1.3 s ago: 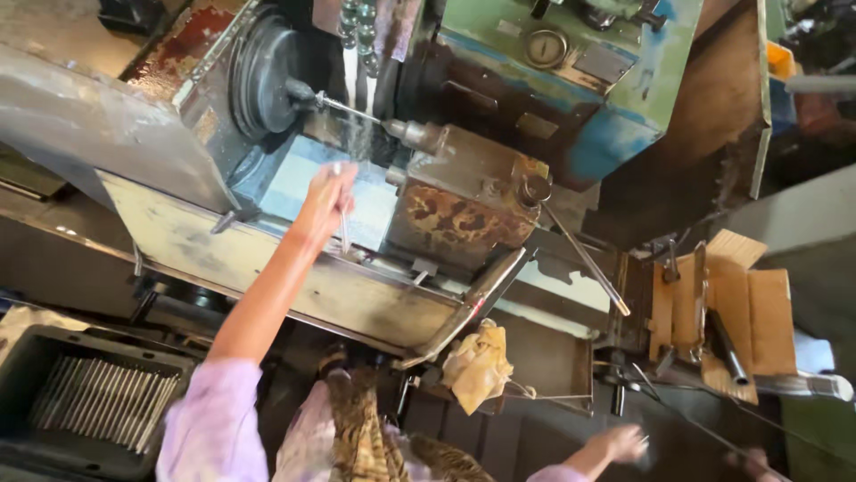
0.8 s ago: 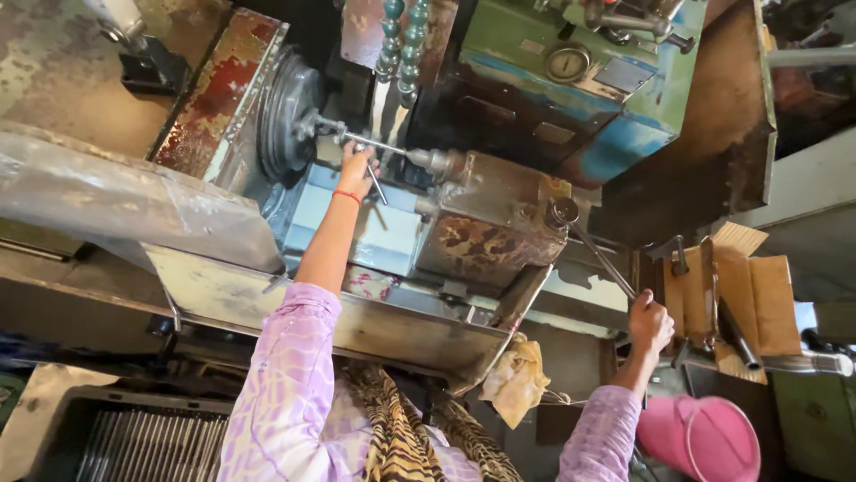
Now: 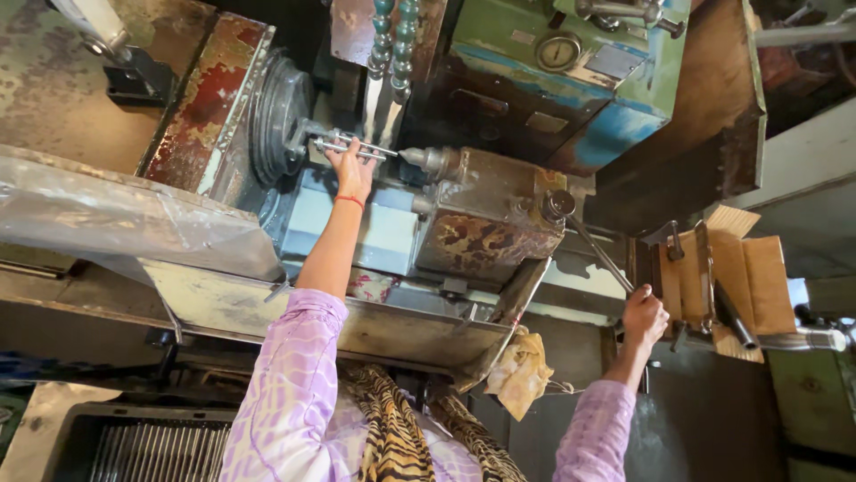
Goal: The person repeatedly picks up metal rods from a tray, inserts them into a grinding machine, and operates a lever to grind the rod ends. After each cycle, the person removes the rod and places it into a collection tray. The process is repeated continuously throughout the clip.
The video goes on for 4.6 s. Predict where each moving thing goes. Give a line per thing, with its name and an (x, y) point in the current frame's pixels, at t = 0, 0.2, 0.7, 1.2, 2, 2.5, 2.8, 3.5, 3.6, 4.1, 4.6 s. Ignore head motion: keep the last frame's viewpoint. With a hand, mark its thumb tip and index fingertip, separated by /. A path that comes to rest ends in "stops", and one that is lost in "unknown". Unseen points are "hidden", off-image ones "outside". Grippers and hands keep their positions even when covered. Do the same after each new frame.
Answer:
steel rod: (356, 153) (357, 151) (360, 197) (315, 342) (368, 402) (309, 411) (297, 441) (175, 461) (205, 466) outside outside
ring-shaped metal drive clamp: (322, 143) (322, 144) (331, 148) (309, 336) (348, 394) (264, 402) (255, 404) (139, 448) (151, 435) (216, 444) outside
small metal gauge: (469, 310) (469, 310) (469, 310) (469, 310) (388, 412) (357, 439) (334, 433) (465, 294) (471, 278) (450, 307) (450, 307)
left hand: (358, 126)/(333, 121) (357, 127)/(334, 122) (355, 156)/(352, 169) (312, 324)/(309, 335) (345, 361)/(350, 344) (267, 362)/(272, 349) (260, 387)/(261, 371) (136, 416)/(133, 411) (173, 392)/(173, 398) (248, 397)/(245, 424) (198, 442)/(191, 471)
right hand: (647, 279)/(641, 292) (636, 289)/(649, 289) (522, 400)/(516, 410) (538, 317)/(546, 314) (381, 378)/(388, 379) (361, 394)/(362, 393) (342, 394)/(348, 393) (464, 272)/(473, 283) (470, 260)/(481, 267) (287, 402)/(284, 411) (236, 433)/(236, 446)

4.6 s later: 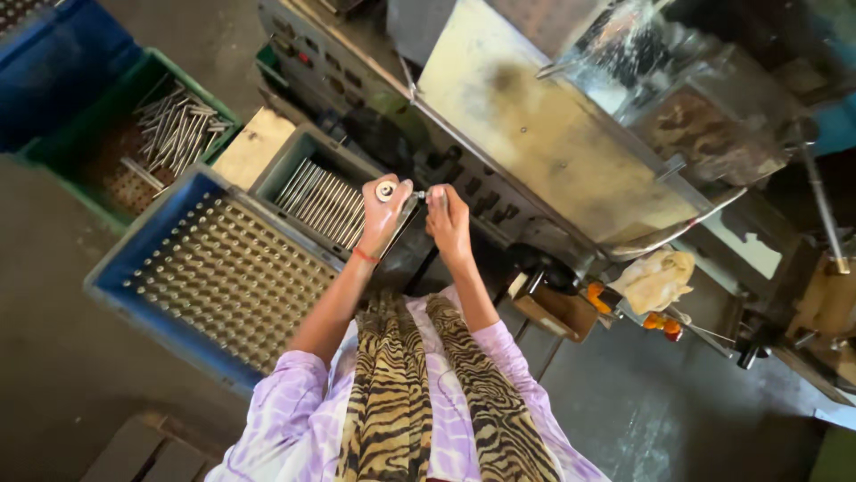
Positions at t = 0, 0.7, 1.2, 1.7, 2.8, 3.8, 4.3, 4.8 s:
steel rod: (399, 225) (376, 217) (375, 237) hidden hidden hidden hidden hidden
steel rod: hidden hidden hidden hidden (423, 247) (418, 260) (459, 235) (486, 223)
ring-shaped metal drive clamp: (387, 191) (372, 169) (473, 195) (465, 223) (429, 243) (451, 216) (466, 225) (495, 214)
left hand: (411, 181)/(396, 201) (387, 179)/(381, 181) (368, 234)/(368, 235) (342, 275)/(339, 280) (439, 254)/(436, 231) (465, 224)/(460, 227) (485, 246)/(479, 231) (511, 232)/(509, 221)
right hand: (439, 189)/(429, 202) (405, 170)/(406, 165) (501, 214)/(501, 211) (488, 240)/(490, 235) (465, 238)/(450, 241) (486, 241)/(491, 236) (493, 254)/(500, 247) (515, 240)/(519, 239)

